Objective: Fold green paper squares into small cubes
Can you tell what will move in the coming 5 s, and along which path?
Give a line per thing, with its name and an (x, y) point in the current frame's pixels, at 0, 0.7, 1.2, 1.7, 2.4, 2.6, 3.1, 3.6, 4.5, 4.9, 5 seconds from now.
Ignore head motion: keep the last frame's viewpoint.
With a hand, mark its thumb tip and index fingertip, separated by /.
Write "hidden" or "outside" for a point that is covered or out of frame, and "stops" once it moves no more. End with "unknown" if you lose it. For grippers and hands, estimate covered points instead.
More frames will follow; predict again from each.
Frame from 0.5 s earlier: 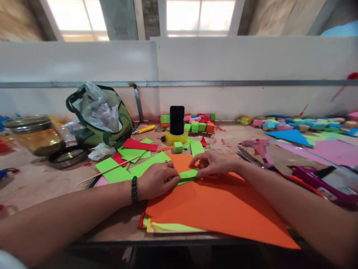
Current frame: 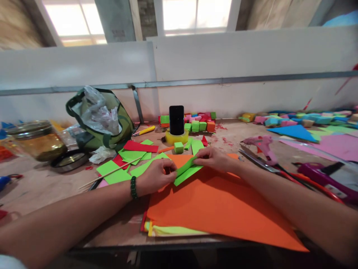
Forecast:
folded green paper: (187, 170) (183, 181) (180, 179) (178, 181) (184, 187) (185, 182) (187, 177) (189, 178) (190, 181) (190, 184) (185, 172)
left hand: (174, 174)/(177, 175) (184, 178)/(187, 178) (185, 172)/(185, 173) (181, 180)/(186, 172) (177, 182)/(179, 184) (174, 178)/(184, 173) (181, 209)/(185, 201) (179, 207)/(179, 204) (181, 193)/(184, 182) (169, 176)/(181, 180) (166, 170)/(181, 169)
right hand: (193, 162)/(197, 167) (192, 167)/(184, 153) (191, 166)/(183, 152) (194, 179)/(188, 167) (194, 191)/(181, 173) (193, 185)/(193, 181) (192, 193)/(187, 158) (206, 180)/(198, 153) (202, 167)/(192, 165) (201, 173)/(194, 178) (201, 173)/(196, 177)

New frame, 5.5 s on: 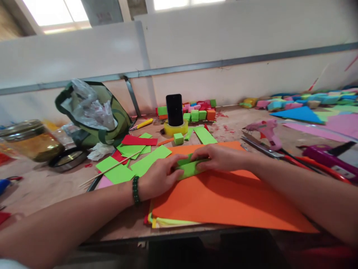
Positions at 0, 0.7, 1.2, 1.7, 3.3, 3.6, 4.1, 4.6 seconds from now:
folded green paper: (189, 167) (193, 162) (192, 163) (185, 164) (188, 145) (190, 145) (191, 146) (188, 148)
left hand: (183, 171)/(188, 159) (184, 178)/(193, 179) (179, 161)/(179, 153) (179, 166)/(186, 162) (168, 143)/(169, 132) (171, 159)/(175, 131) (173, 162)/(184, 146) (181, 160)/(185, 157)
right hand: (199, 168)/(193, 167) (204, 169)/(206, 156) (207, 157)/(210, 150) (195, 149)/(189, 143) (200, 150)/(198, 154) (201, 150)/(193, 151) (210, 147)/(192, 150) (199, 151)/(191, 152)

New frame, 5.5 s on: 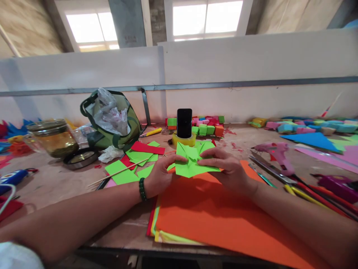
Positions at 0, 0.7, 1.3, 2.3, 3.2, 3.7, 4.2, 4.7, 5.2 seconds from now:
left hand: (186, 173)/(186, 163) (187, 164)/(184, 164) (187, 167)/(176, 139) (187, 161)/(188, 161) (187, 164)/(186, 164) (189, 168)/(188, 166) (190, 169)/(189, 164) (191, 167)/(189, 169) (190, 168)/(189, 167)
right hand: (206, 168)/(198, 165) (201, 162)/(206, 160) (198, 166)/(200, 137) (197, 165)/(196, 159) (196, 169)/(194, 168) (197, 169)/(197, 169) (197, 169)/(197, 168) (197, 171)/(197, 169) (197, 172)/(194, 165)

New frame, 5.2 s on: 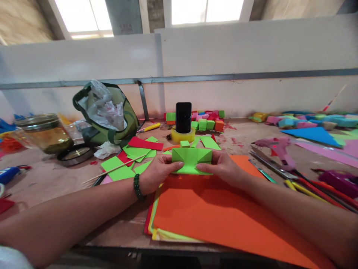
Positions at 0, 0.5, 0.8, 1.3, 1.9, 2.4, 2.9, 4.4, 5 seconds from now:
folded green paper: (191, 161) (192, 163) (192, 164) (192, 164) (193, 169) (193, 166) (194, 172) (195, 183) (196, 184)
left hand: (189, 164)/(188, 163) (189, 166)/(187, 164) (185, 161)/(184, 164) (187, 164)/(184, 169) (191, 169)/(184, 174) (193, 167)/(192, 174) (195, 174)/(187, 189) (191, 179)/(191, 192) (191, 179)/(193, 188)
right hand: (197, 168)/(193, 161) (198, 168)/(190, 161) (200, 167)/(192, 160) (199, 168)/(193, 161) (200, 164)/(189, 158) (190, 181)/(185, 177) (189, 186)/(188, 189) (197, 174)/(201, 179) (198, 174)/(201, 177)

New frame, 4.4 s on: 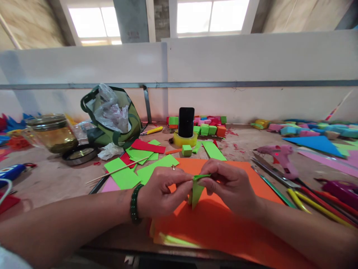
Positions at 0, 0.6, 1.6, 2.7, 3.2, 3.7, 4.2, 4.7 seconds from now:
folded green paper: (197, 188) (198, 188) (198, 191) (194, 167) (192, 174) (194, 168) (197, 162) (196, 166)
left hand: (194, 184)/(193, 196) (193, 183)/(196, 192) (192, 183)/(187, 197) (196, 171)/(193, 178) (200, 166)/(193, 177) (197, 180)/(193, 185) (191, 176)/(194, 172) (192, 169)/(182, 177)
right hand: (200, 178)/(203, 183) (201, 178)/(204, 181) (200, 179)/(199, 182) (200, 151)/(202, 160) (196, 155)/(199, 162) (201, 150)/(202, 157) (205, 145)/(206, 153) (200, 150)/(203, 157)

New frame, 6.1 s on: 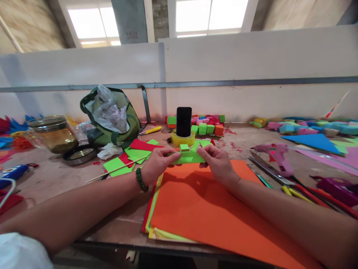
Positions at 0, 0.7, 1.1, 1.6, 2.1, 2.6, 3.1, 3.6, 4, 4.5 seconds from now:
folded green paper: (190, 157) (178, 158) (178, 164) (181, 164) (183, 156) (182, 156) (189, 167) (190, 167) (192, 173) (190, 172)
left hand: (184, 154)/(181, 158) (186, 159)/(182, 158) (180, 151)/(175, 152) (179, 149)/(171, 152) (164, 133)/(163, 137) (189, 161)/(190, 168) (194, 174)/(190, 183) (194, 176)/(188, 183) (195, 182)/(186, 189) (186, 181)/(184, 185)
right hand: (197, 148)/(201, 156) (188, 167)/(193, 174) (188, 171)/(195, 177) (193, 171)/(199, 176) (194, 165)/(201, 172) (189, 168)/(196, 177) (197, 157)/(202, 166) (197, 164)/(198, 166) (200, 158)/(199, 160) (196, 160)/(197, 165)

